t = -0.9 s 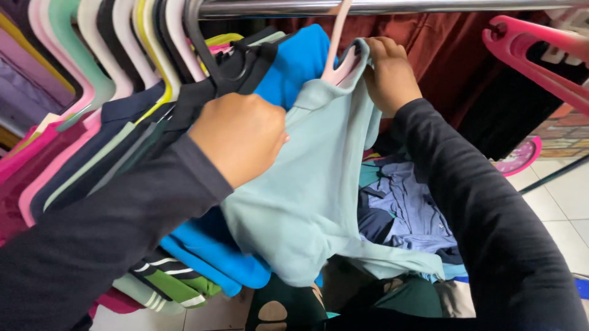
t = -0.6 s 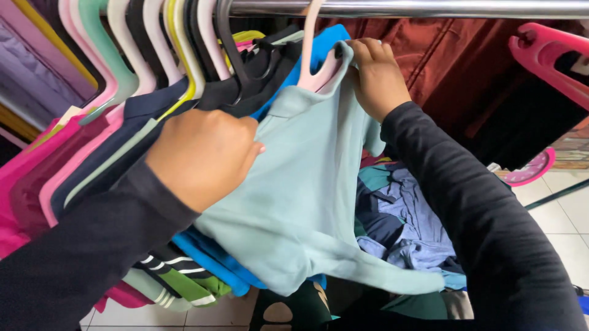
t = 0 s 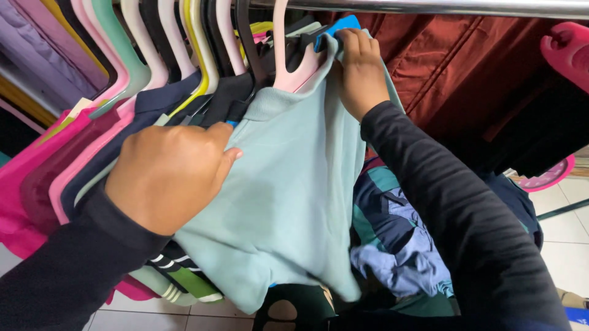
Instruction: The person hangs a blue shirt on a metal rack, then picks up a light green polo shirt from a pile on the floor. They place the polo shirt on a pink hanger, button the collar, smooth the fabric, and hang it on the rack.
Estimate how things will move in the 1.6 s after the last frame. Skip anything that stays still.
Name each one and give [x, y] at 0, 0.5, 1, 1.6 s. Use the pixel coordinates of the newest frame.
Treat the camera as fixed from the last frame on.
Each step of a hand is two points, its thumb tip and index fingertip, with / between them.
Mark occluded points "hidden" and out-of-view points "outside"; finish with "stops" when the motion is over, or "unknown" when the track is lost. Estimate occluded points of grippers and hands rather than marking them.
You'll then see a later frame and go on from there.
light green polo shirt: [281, 188] [275, 183] [283, 181] [275, 171]
left hand: [230, 149]/[203, 150] [230, 147]/[209, 147] [258, 181]/[263, 114] [251, 195]/[262, 146]
right hand: [336, 62]/[339, 31] [337, 69]/[334, 31] [315, 77]/[340, 39] [298, 88]/[326, 55]

